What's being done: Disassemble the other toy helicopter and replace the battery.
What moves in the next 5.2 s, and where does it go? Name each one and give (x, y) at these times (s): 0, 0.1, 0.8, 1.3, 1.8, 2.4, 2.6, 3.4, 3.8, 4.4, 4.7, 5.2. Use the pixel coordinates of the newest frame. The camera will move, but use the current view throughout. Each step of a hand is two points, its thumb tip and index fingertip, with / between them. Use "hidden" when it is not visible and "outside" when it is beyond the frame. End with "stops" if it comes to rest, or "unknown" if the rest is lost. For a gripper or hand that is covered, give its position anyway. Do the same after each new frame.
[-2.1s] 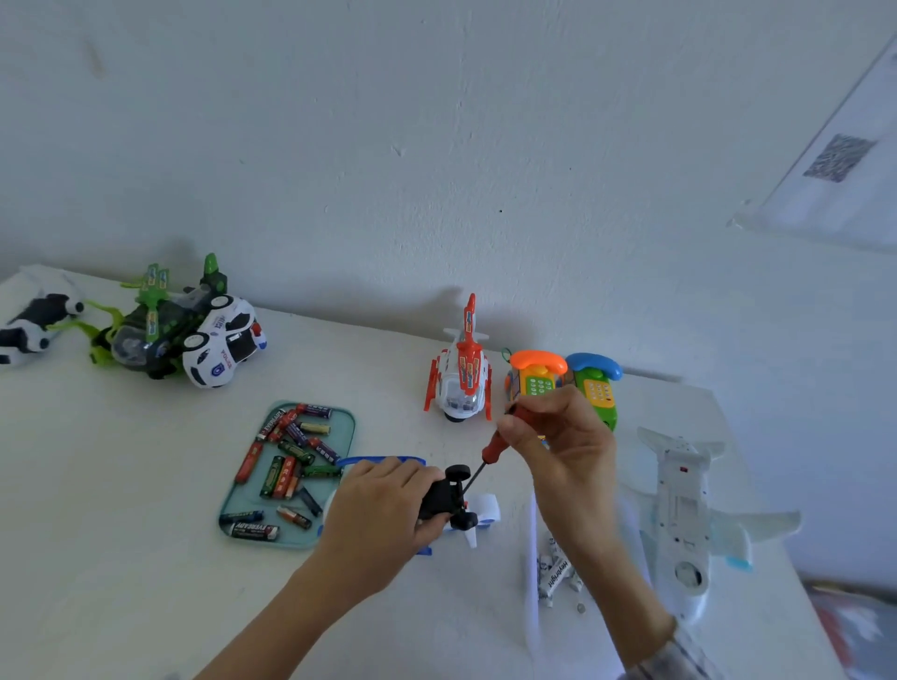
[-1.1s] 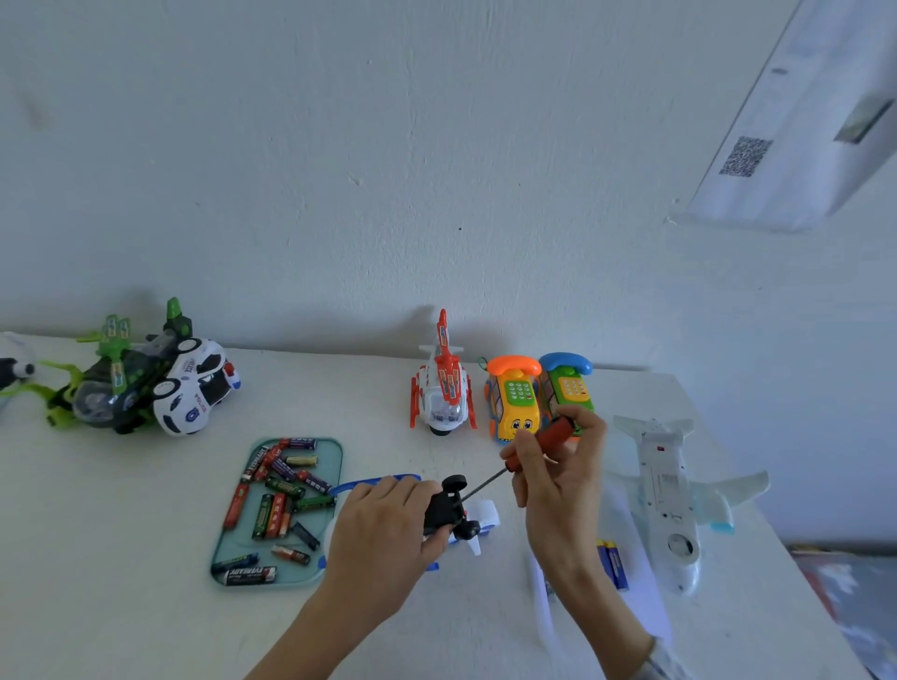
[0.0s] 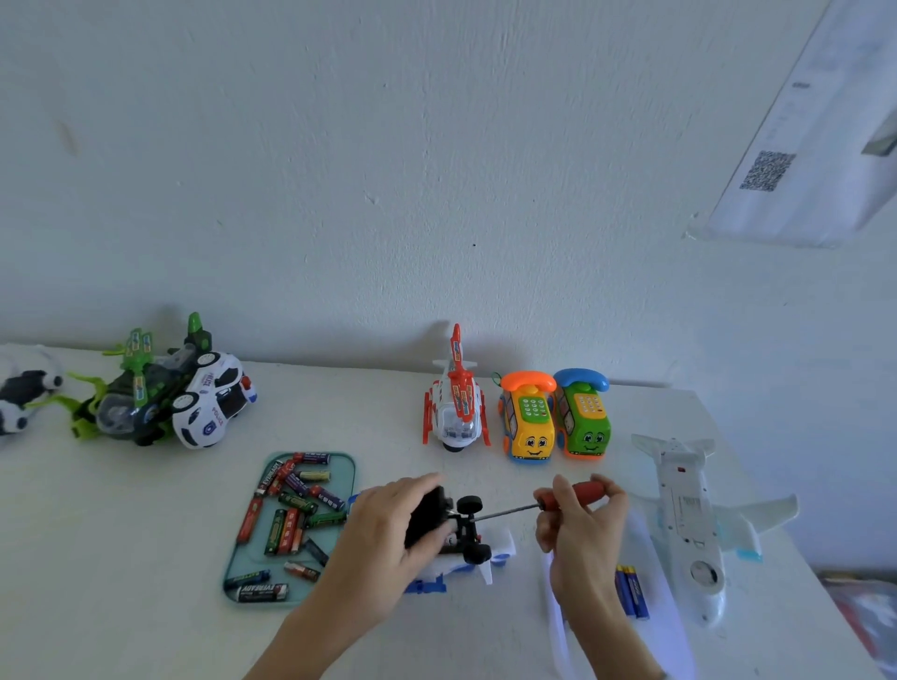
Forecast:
blue and white toy helicopter: (437, 547) (434, 547) (432, 547) (453, 549) (446, 542) (457, 546) (457, 544) (450, 541) (448, 538) (436, 537) (454, 539) (454, 540)
red-handled screwdriver: (555, 501) (554, 496) (533, 482) (570, 495) (495, 527) (613, 560) (616, 568) (453, 448) (411, 442) (462, 500) (534, 460) (599, 471)
white AA battery: hidden (442, 526) (441, 528) (466, 530) (460, 522) (607, 616) (613, 624) stops
white AA battery: hidden (442, 540) (441, 542) (464, 547) (457, 538) (467, 542) (466, 540) (464, 539) (462, 536) (452, 535) (502, 492) (599, 590)
left hand: (460, 534)/(450, 477) (442, 527)/(428, 458) (452, 550)/(428, 489) (472, 557)/(451, 491) (479, 546)/(454, 479) (474, 559)/(456, 490) (476, 557)/(457, 483) (478, 553)/(446, 492) (477, 555)/(445, 507) (479, 570)/(450, 474) (480, 571)/(455, 470) (478, 569)/(456, 488)
right hand: (564, 480)/(585, 470) (562, 475)/(586, 463) (518, 464)/(545, 450) (571, 469)/(581, 491) (478, 509)/(485, 516) (608, 603)/(623, 586) (602, 580)/(627, 585) (418, 440)/(451, 452) (384, 441)/(404, 438) (447, 524)/(460, 512) (490, 493)/(517, 480) (574, 460)/(597, 483)

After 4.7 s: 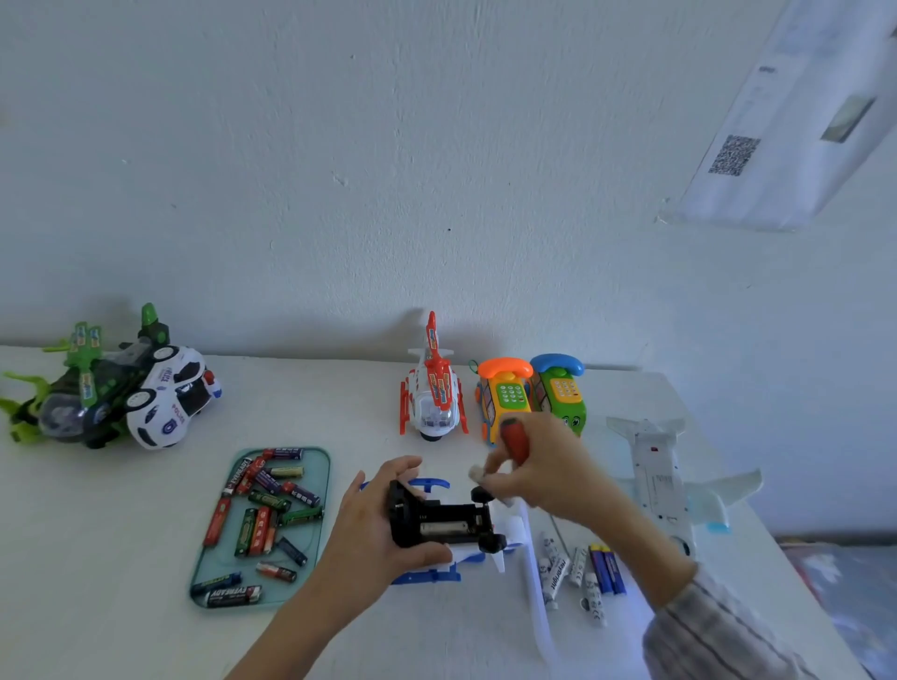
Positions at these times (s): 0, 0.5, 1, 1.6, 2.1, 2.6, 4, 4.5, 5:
blue and white toy helicopter: (437, 530) (437, 531) (436, 529) (437, 529) (439, 529) (442, 528) (400, 530) (212, 534) outside
red-handled screwdriver: (517, 446) (580, 452) (498, 440) (531, 454) (530, 489) (495, 453) outside stops
white AA battery: (485, 480) (581, 572) stops
white AA battery: (444, 529) (446, 528) (444, 526) (445, 524) (452, 520) (451, 522) (564, 529) (557, 558) hidden
left hand: (464, 561)/(436, 460) (463, 559)/(438, 478) (460, 557)/(443, 488) (458, 563)/(440, 487) (461, 544)/(442, 494) (460, 540)/(440, 487) (419, 569)/(397, 501) (225, 562)/(184, 490) outside
right hand: (473, 482)/(500, 467) (555, 445)/(578, 466) (471, 435)/(495, 444) (528, 436)/(542, 451) (530, 483)/(544, 494) (476, 461)/(495, 450) (564, 505)/(568, 519) (376, 525)/(369, 505) (240, 594)/(243, 576)

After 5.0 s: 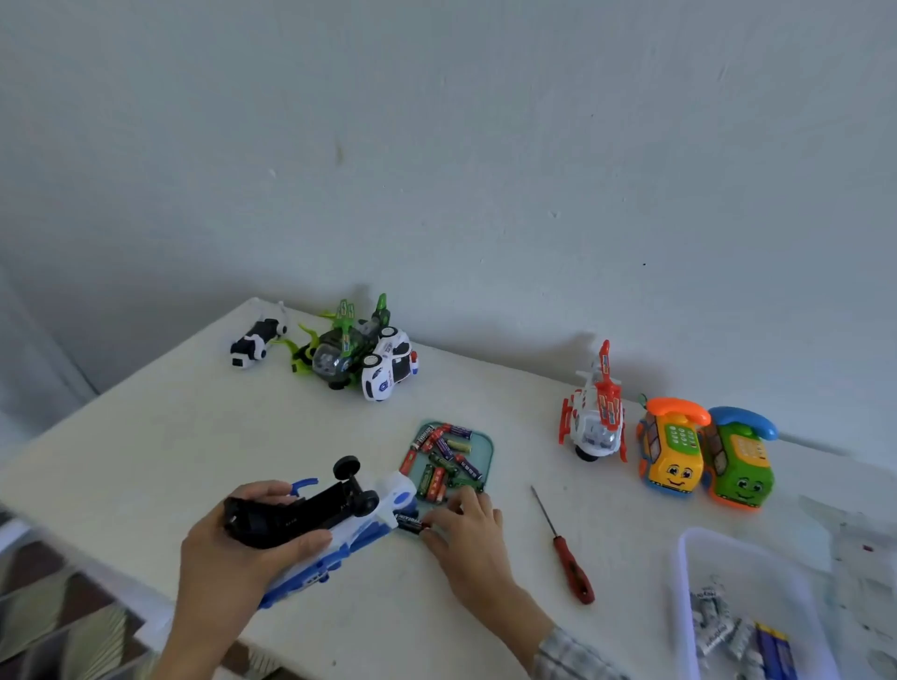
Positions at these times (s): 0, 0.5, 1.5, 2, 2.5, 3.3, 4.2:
blue and white toy helicopter: (320, 530) (343, 580) (415, 567) (408, 570) (409, 575) (404, 575) (416, 592)
black AA battery: (411, 526) (437, 505) (498, 456) (448, 537) (434, 564) (417, 570) (424, 585)
left hand: (334, 546)/(300, 497) (350, 623)/(327, 542) (437, 596)/(409, 524) (441, 594)/(409, 520) (444, 595)/(411, 519) (450, 593)/(413, 517) (440, 617)/(413, 528)
right hand: (421, 521)/(421, 510) (434, 502)/(435, 503) (489, 423)/(480, 421) (440, 536)/(453, 523) (429, 554)/(442, 565) (426, 557)/(442, 595) (428, 513)/(429, 514)

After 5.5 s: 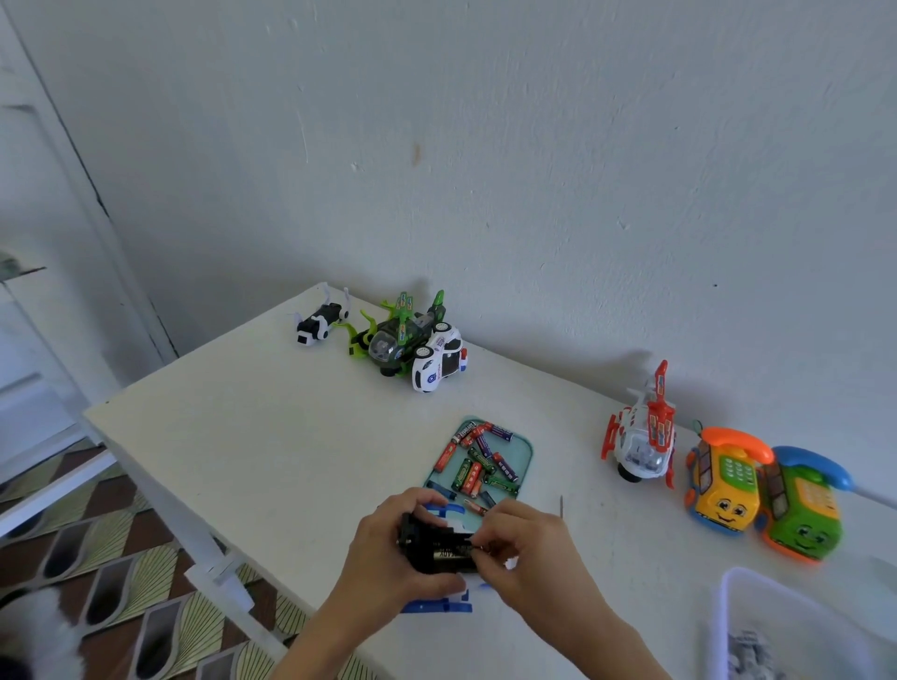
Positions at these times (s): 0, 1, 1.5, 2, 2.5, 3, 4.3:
dark AA battery: hidden (467, 429) (467, 429) (461, 438) (470, 416) (454, 521) (464, 539)
left hand: (471, 587)/(447, 505) (465, 582)/(446, 510) (465, 575)/(445, 504) (467, 580)/(447, 508) (467, 581)/(447, 507) (467, 578)/(444, 501) (465, 561)/(441, 510)
right hand: (473, 550)/(466, 553) (500, 459)/(499, 459) (477, 425)/(461, 417) (470, 434)/(465, 433) (460, 416)/(461, 413) (448, 518)/(454, 517) (472, 578)/(488, 502)

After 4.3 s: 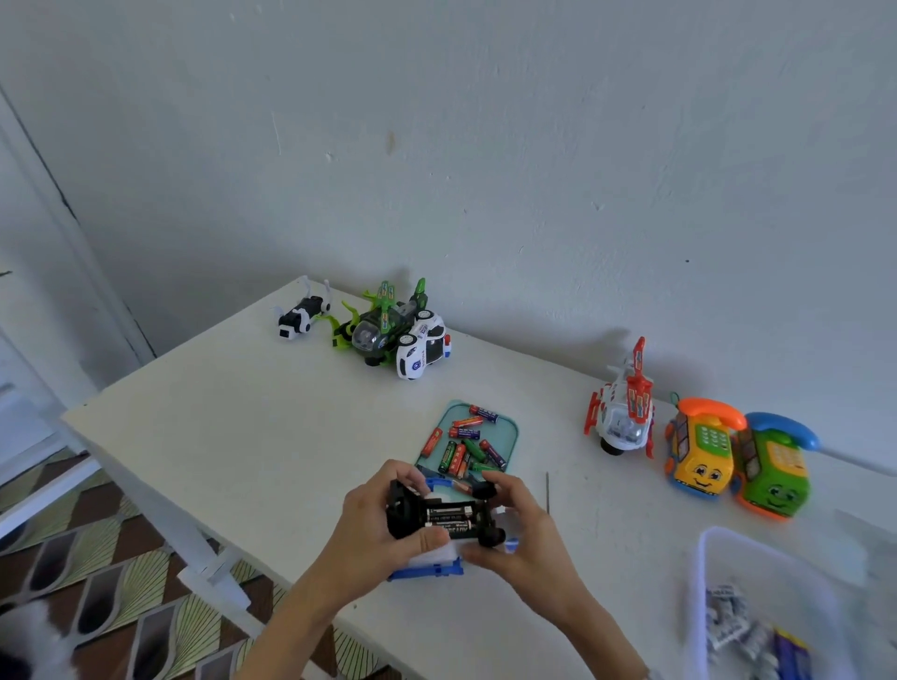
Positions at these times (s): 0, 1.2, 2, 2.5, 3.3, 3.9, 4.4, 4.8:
blue and white toy helicopter: (440, 526) (456, 533) (506, 529) (506, 521) stops
red-handled screwdriver: (548, 498) (548, 498) (651, 466) (619, 477) (605, 463) (570, 448) (572, 443) (580, 429)
left hand: (453, 535)/(428, 489) (478, 546)/(473, 523) (524, 542)/(517, 514) (523, 530)/(514, 504) (518, 537)/(512, 504) (522, 535)/(515, 503) (526, 521)/(516, 497) (521, 529)/(514, 500)
right hand: (462, 552)/(474, 479) (529, 544)/(506, 489) (621, 455)/(629, 444) (586, 439)/(594, 454) (564, 440)/(576, 451) (534, 458)/(548, 422) (535, 459)/(554, 431) (546, 453)/(565, 418)

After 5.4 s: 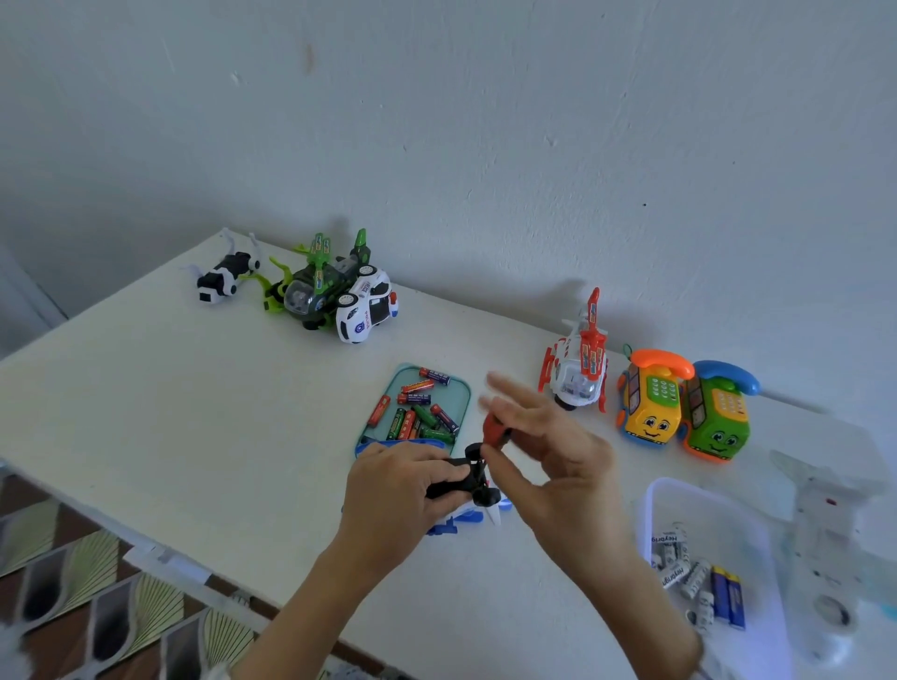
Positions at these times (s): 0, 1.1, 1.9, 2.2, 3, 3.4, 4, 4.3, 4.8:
blue and white toy helicopter: (448, 488) (446, 484) (444, 486) (447, 489) (450, 489) (479, 463) (506, 344) (509, 330) (499, 337)
red-handled screwdriver: (496, 432) (505, 416) (501, 422) (516, 421) (570, 461) (572, 493) (572, 493) (572, 493) hidden
left hand: (475, 500)/(464, 471) (472, 496)/(463, 467) (472, 498)/(463, 470) (472, 498)/(464, 469) (485, 482)/(469, 465) (480, 428)/(488, 413) (485, 308)/(492, 321) (495, 306)/(498, 325) (481, 322)/(486, 340)
right hand: (483, 446)/(487, 410) (485, 431)/(497, 388) (479, 435)/(490, 400) (489, 429)/(509, 397) (565, 473)/(581, 455) (591, 434)/(581, 434) (510, 332)/(524, 337) (504, 318)/(524, 309) (492, 322)/(506, 312)

